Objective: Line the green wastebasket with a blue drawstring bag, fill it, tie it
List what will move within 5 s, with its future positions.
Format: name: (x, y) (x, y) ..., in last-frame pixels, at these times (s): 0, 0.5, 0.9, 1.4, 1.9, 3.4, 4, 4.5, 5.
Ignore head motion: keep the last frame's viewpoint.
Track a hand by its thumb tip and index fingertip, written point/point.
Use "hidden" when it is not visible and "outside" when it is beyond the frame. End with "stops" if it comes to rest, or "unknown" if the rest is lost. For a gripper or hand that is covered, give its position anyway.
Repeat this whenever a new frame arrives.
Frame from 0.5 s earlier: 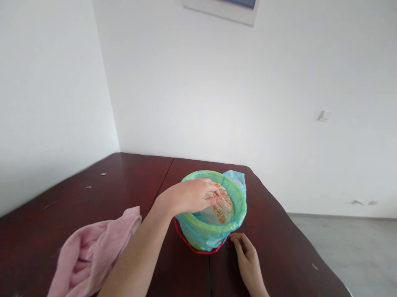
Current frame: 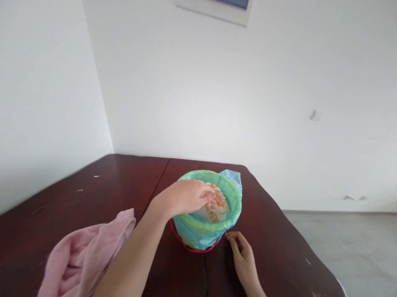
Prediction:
white plastic bag with orange print: (215, 204) (207, 198) (207, 198) (207, 198) (207, 198) (207, 198) (207, 198) (205, 206) hidden
blue drawstring trash bag: (205, 223) (205, 223) (205, 223) (205, 223) (214, 208) (230, 282) (214, 255) (214, 213) (219, 265)
right hand: (230, 236)/(227, 242) (231, 236)/(228, 241) (231, 237)/(227, 242) (235, 246)/(232, 239) (227, 241)/(228, 233) outside (249, 219)/(254, 225) (279, 178)/(282, 190) (291, 210)/(273, 216)

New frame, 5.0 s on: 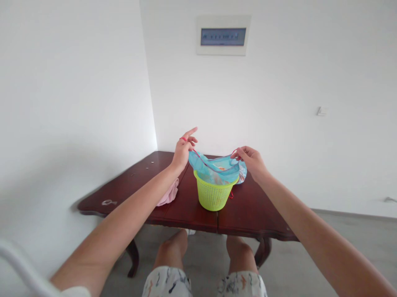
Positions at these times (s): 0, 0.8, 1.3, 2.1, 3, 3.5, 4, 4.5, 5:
blue drawstring trash bag: (216, 169) (217, 167) (216, 170) (214, 168) (220, 175) (224, 178) (219, 174) (218, 185) (247, 131)
left hand: (194, 145)/(197, 131) (216, 133)/(215, 122) (232, 147)/(227, 150) (214, 129)/(221, 135) (229, 160)/(244, 160) (234, 168)/(243, 169) (212, 167)/(212, 170) (217, 169)/(214, 171) (206, 176)/(204, 170)
right hand: (236, 146)/(237, 155) (223, 146)/(219, 127) (224, 143)/(214, 139) (224, 147)/(226, 153) (229, 141)/(225, 147) (226, 148)/(226, 149) (233, 153)/(236, 156) (215, 182)/(216, 177) (254, 139)/(264, 121)

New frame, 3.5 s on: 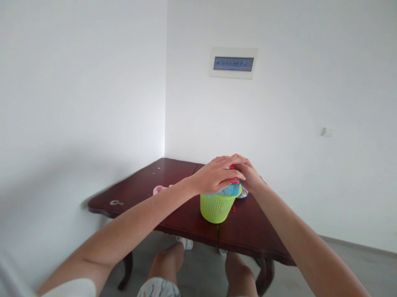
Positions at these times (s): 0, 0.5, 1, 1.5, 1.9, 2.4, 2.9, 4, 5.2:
blue drawstring trash bag: (228, 188) (223, 185) (221, 195) (251, 146) (251, 195) (251, 201) (254, 199) stops
green plastic wastebasket: (217, 205) (217, 205) (217, 205) (219, 196) stops
pink towel: (160, 191) (160, 191) (160, 191) (160, 191) (160, 191) (180, 190) stops
left hand: (237, 179)/(245, 181) (217, 177)/(216, 180) (221, 180)/(218, 182) (210, 185)/(209, 180) (204, 180)/(205, 178) (179, 183)/(176, 179) (174, 198)/(168, 192) stops
right hand: (231, 160)/(231, 161) (237, 166)/(240, 168) (218, 192)/(220, 187) (257, 154)/(266, 138) (258, 186)/(258, 184) (256, 205)/(262, 196) (255, 215)/(269, 206) (247, 219)/(259, 205) (250, 218)/(258, 205)

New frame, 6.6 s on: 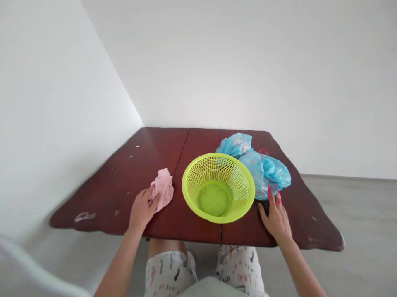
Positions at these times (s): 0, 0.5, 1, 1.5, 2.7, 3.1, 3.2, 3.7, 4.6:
pink towel: (163, 188) (161, 189) (162, 188) (162, 188) (163, 188) (163, 187) (163, 187) (162, 188) (143, 192)
left hand: (158, 195)/(155, 187) (158, 195)/(154, 187) (158, 195)/(155, 187) (158, 194)/(156, 186) (159, 194)/(156, 185) (159, 194)/(156, 186) (159, 194)/(156, 185) (159, 193)/(156, 185) (139, 195)/(139, 192)
right hand: (260, 203)/(271, 188) (260, 204)/(271, 188) (260, 203)/(270, 188) (261, 204)/(270, 188) (260, 204)/(269, 189) (260, 204)/(269, 189) (260, 204)/(269, 190) (261, 204)/(269, 189) (273, 205)/(278, 196)

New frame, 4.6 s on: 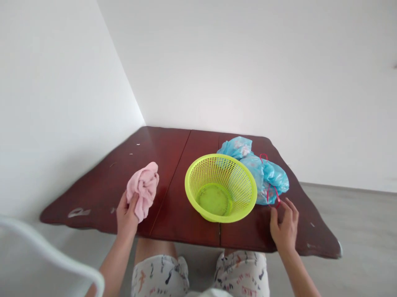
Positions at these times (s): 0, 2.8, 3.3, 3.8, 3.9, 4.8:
pink towel: (143, 189) (212, 194) (216, 192) (222, 190) (222, 189) (221, 271)
left hand: (139, 192)/(139, 189) (219, 214)/(200, 202) (222, 219)/(203, 200) (220, 219)/(203, 200) (219, 219)/(203, 200) (204, 228)/(217, 226)
right hand: (273, 209)/(278, 199) (200, 183)/(202, 184) unknown

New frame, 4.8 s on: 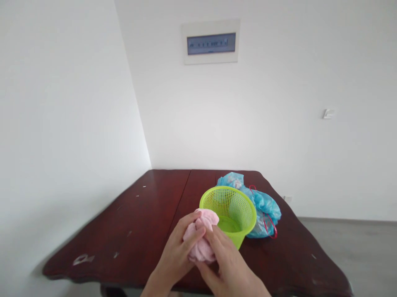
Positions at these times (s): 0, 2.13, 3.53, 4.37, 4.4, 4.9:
blue drawstring trash bag: (261, 213) (261, 213) (227, 187) (220, 180) (220, 180) (216, 181)
pink towel: (202, 236) (181, 197) stops
left hand: (199, 240)/(204, 228) (181, 203)/(180, 199) (199, 181)/(201, 185) (207, 170)/(204, 172) (206, 170)/(203, 171) (192, 168)/(194, 168)
right hand: (204, 263)/(200, 225) (245, 248)/(241, 235) (227, 168)/(229, 173) (224, 165)/(225, 169) (225, 165)/(226, 169) (236, 164)/(238, 169)

